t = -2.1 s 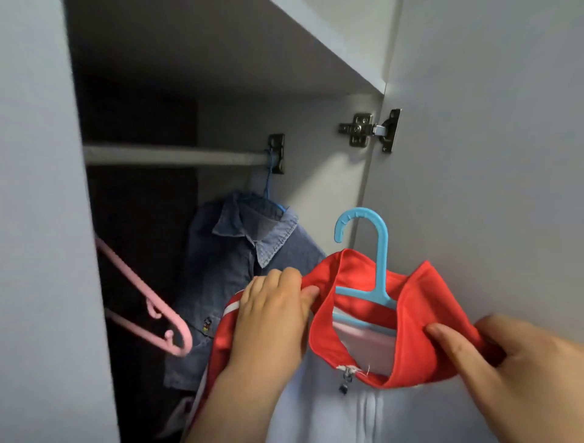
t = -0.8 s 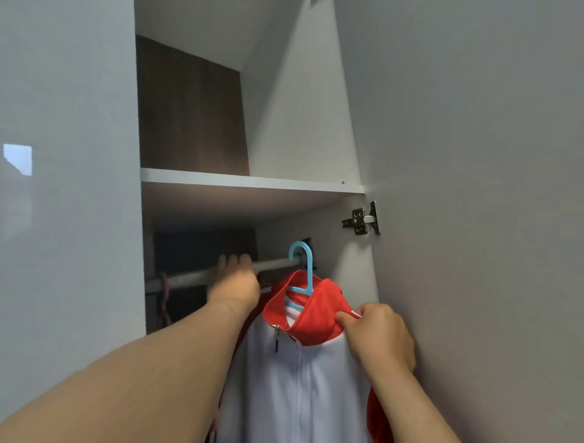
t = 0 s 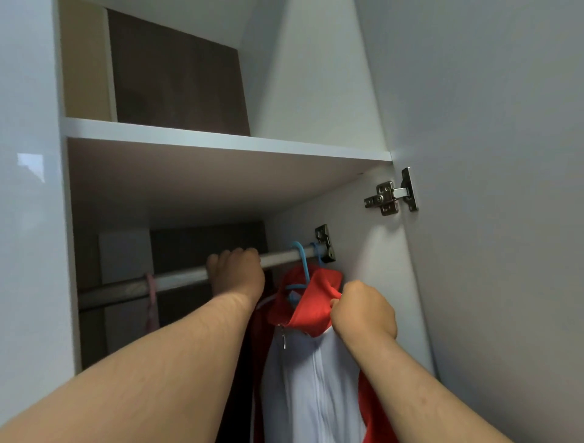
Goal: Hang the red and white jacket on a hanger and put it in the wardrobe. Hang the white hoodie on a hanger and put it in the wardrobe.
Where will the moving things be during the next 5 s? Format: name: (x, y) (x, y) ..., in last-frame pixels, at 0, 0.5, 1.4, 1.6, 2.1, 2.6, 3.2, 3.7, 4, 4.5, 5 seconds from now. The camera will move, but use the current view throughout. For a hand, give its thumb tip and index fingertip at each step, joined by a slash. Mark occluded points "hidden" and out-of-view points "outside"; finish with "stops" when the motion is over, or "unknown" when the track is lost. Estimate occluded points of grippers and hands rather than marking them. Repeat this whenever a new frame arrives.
red and white jacket: (315, 370) (321, 389) outside outside hidden hidden hidden hidden hidden hidden hidden
light blue plastic hanger: (306, 276) (305, 281) (288, 290) (288, 290) hidden hidden hidden hidden hidden hidden hidden
left hand: (247, 260)/(253, 259) (249, 265)/(250, 253) outside unknown
right hand: (341, 296)/(346, 297) (351, 315)/(358, 309) outside unknown

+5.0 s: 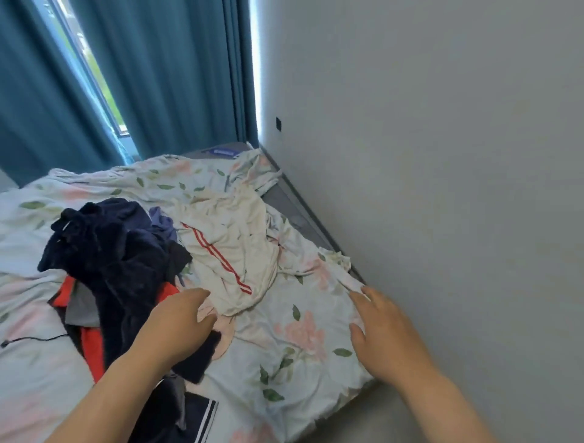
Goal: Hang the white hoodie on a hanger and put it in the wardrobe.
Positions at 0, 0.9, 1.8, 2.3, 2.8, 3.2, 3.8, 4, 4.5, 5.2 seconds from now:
white hoodie with red stripes: (228, 247) (228, 247) (233, 247) (246, 271) (250, 272) (252, 272) (247, 271) (246, 269) (247, 273) (253, 231)
left hand: (215, 311)/(208, 284) (229, 305)/(222, 299) (228, 302)/(219, 292) (253, 336)/(260, 324) (266, 318)/(271, 312) (285, 312)/(283, 306) (243, 299)/(231, 296) (256, 296)/(238, 293) (261, 305)/(257, 297) (260, 202)/(265, 199)
right hand: (349, 318)/(348, 285) (301, 289)/(293, 275) (249, 288)/(256, 289) (281, 320)/(293, 321) (259, 294)/(256, 296) (276, 270)/(272, 275) (272, 269)/(270, 268) (277, 278)/(274, 273) (281, 282)/(280, 279) (279, 250)/(290, 214)

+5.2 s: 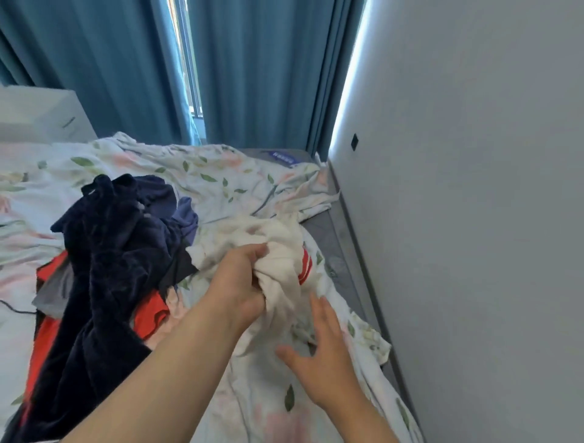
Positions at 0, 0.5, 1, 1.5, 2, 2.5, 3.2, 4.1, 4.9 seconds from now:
white hoodie with red stripes: (269, 269) (429, 51) hidden hidden hidden hidden hidden hidden hidden
right hand: (267, 351)/(311, 286) outside unknown

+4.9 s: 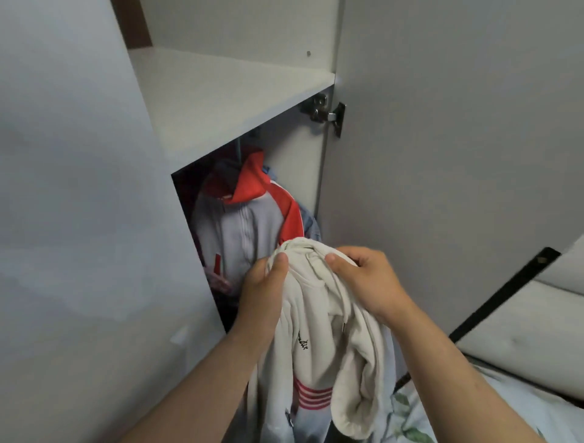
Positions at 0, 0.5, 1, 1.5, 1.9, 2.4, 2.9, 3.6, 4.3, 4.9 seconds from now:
white hoodie with red stripes: (315, 338) (302, 318) (284, 350) (282, 356) (291, 339) (297, 339) (295, 399) outside hidden hidden
pink plastic hanger: (215, 279) (215, 279) (169, 246) (158, 243) (179, 230) (283, 242) (290, 244) outside hidden hidden
left hand: (282, 253)/(293, 258) (262, 278)/(274, 276) (270, 296)/(275, 290) (262, 300)/(268, 297) (266, 289)/(272, 284) (283, 295)/(285, 286) (297, 342)/(316, 309) outside unknown
right hand: (328, 256)/(321, 261) (296, 273)/(291, 274) (185, 261)/(208, 266) (181, 263)/(180, 269) (208, 236)/(203, 244) (304, 289)/(305, 293) (312, 319)/(306, 327) outside unknown

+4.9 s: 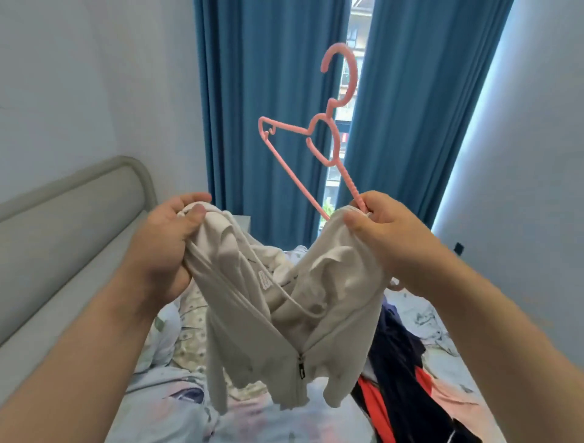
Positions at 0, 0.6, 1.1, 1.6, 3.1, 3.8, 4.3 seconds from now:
white hoodie with red stripes: (287, 315) (284, 409) outside outside (272, 431) outside outside
pink plastic hanger: (319, 151) (318, 293) (309, 356) (319, 356) (268, 400) (287, 403) (273, 382)
left hand: (198, 205)/(209, 197) (238, 324)/(245, 311) (240, 369)/(239, 366) (285, 432)/(281, 424) (255, 399)/(260, 391) outside/(284, 442) outside
right hand: (346, 206)/(345, 219) (333, 328)/(334, 335) (319, 388)/(320, 393) (325, 389)/(326, 378) (289, 406)/(282, 409) (341, 407)/(341, 406) (292, 421)/(288, 418)

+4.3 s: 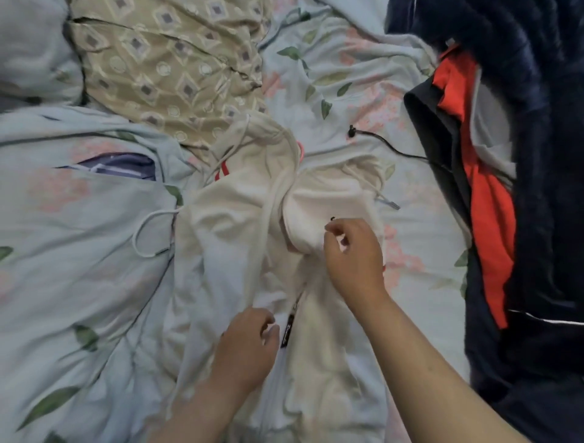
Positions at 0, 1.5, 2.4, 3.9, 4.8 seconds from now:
white hoodie with red stripes: (278, 283) (271, 301) (273, 291) (274, 272) (277, 273)
pink plastic hanger: (300, 152) (300, 152) (300, 152) (300, 152) (285, 178)
left hand: (273, 325)/(274, 325) (290, 331)/(281, 328) (293, 370)/(274, 369) (309, 245)/(293, 250) (244, 192)/(231, 185)
right hand: (328, 234)/(321, 228) (303, 316)/(294, 317) (322, 265)/(311, 268) (309, 209)/(309, 208) (291, 195)/(304, 204)

